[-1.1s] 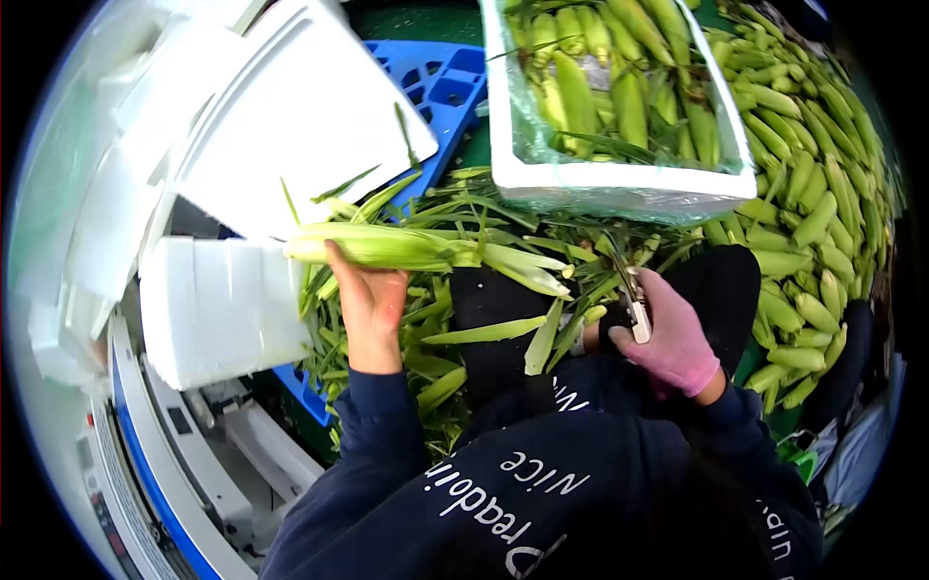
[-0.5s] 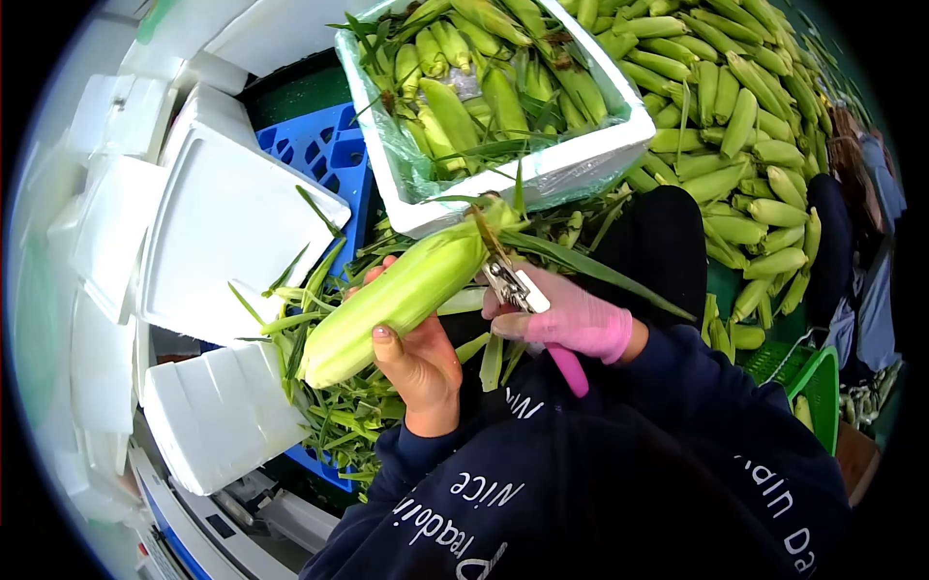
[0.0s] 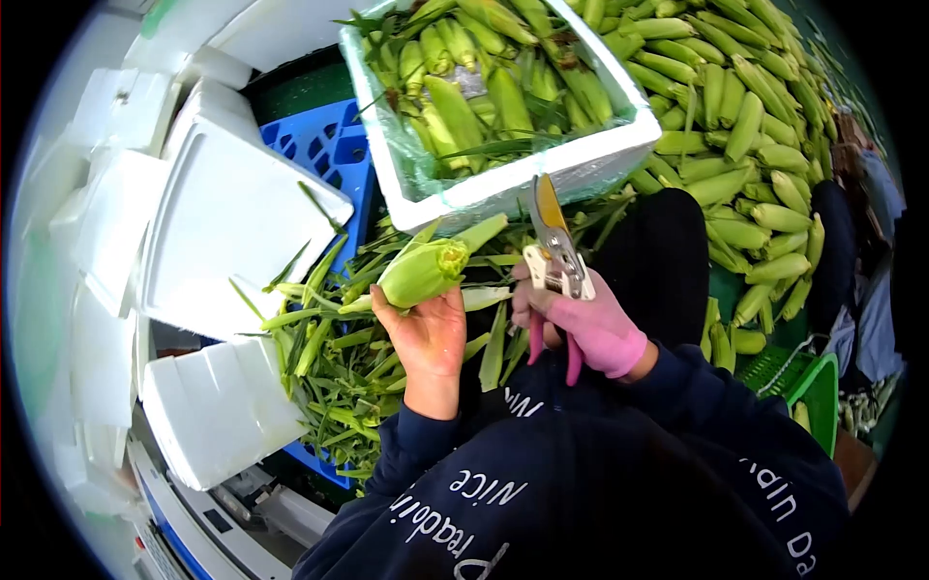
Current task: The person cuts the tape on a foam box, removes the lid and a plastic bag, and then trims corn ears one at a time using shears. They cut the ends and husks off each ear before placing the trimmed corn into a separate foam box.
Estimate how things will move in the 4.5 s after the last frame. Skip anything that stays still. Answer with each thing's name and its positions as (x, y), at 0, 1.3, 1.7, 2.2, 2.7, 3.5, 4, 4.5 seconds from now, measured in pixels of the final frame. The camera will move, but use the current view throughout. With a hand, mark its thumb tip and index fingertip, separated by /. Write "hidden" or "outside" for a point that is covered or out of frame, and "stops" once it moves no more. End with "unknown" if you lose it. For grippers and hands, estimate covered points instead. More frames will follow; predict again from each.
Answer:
pink-handled pruning shears: (557, 265) (788, 177) (752, 200) (603, 264) (666, 319) (689, 307) (669, 278) (619, 279)
pale green corn ear: (422, 273) (720, 178) hidden hidden hidden hidden hidden hidden
green corn ear with brown silk: (456, 119) (456, 119) (447, 94) (458, 136) (509, 183) (552, 226) (565, 196) (539, 285)
left hand: (369, 288)/(401, 254) (561, 124)/(560, 123) (464, 121)/(437, 114) (427, 150)/(453, 133) (593, 205)/(610, 191) (582, 216)/(577, 210) (570, 239)/(544, 187) (540, 310)/(541, 257)
right hand: (530, 295)/(517, 273) (778, 194)/(757, 196) (738, 211)/(737, 178) (583, 291)/(579, 272) (674, 314)/(656, 306) (694, 313)/(672, 306) (657, 312)/(640, 265) (623, 308)/(599, 250)

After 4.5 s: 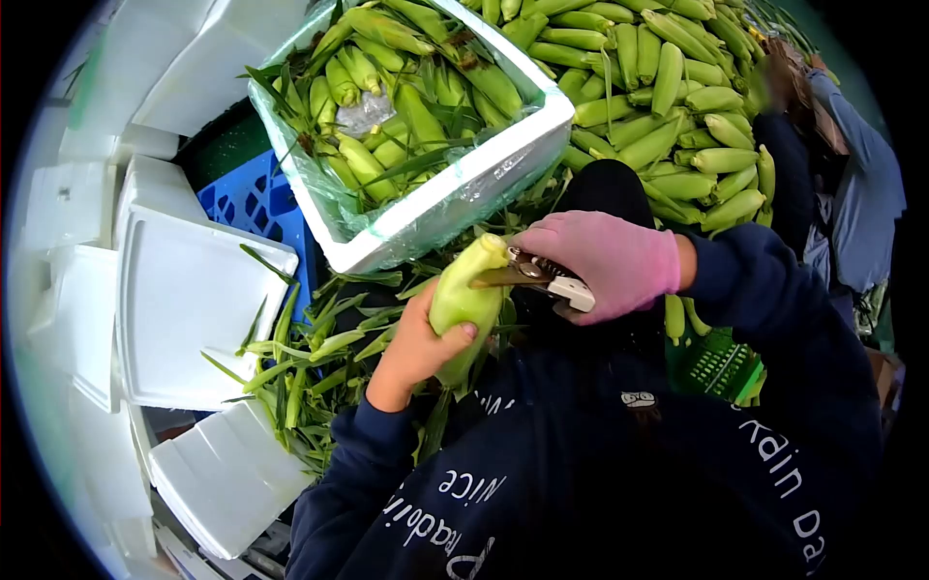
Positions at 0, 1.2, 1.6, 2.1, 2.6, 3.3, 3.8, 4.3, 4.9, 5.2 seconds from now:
pink-handled pruning shears: (549, 278) (503, 277) (492, 312) (498, 288) (556, 266) (756, 74) (637, 211) (525, 218) (490, 286) (530, 247)
green corn ear with brown silk: (467, 304) (403, 328) (424, 354) (422, 350) (504, 317) hidden hidden hidden hidden hidden
green corn ear with stalk: (420, 117) (420, 117) (420, 117) (420, 117) (420, 117) (386, 98) (340, 74) (425, 244) (438, 347) (451, 331)
left hand: (478, 326)/(470, 272) (421, 335)/(416, 286) (428, 363)/(456, 333) (450, 376)/(425, 315) (471, 312)/(478, 287) (377, 115)/(374, 119) (345, 88)/(370, 75) (448, 312)/(406, 249) (422, 405)/(461, 330) (417, 338)/(429, 325)
right hand: (561, 306)/(520, 255) (499, 326)/(475, 285) (499, 344)/(473, 294) (479, 327)/(468, 310) (536, 300)/(519, 283) (740, 72)/(721, 65) (620, 240)/(598, 196) (545, 249)/(521, 203) (486, 322)/(474, 320) (512, 282)/(503, 275)

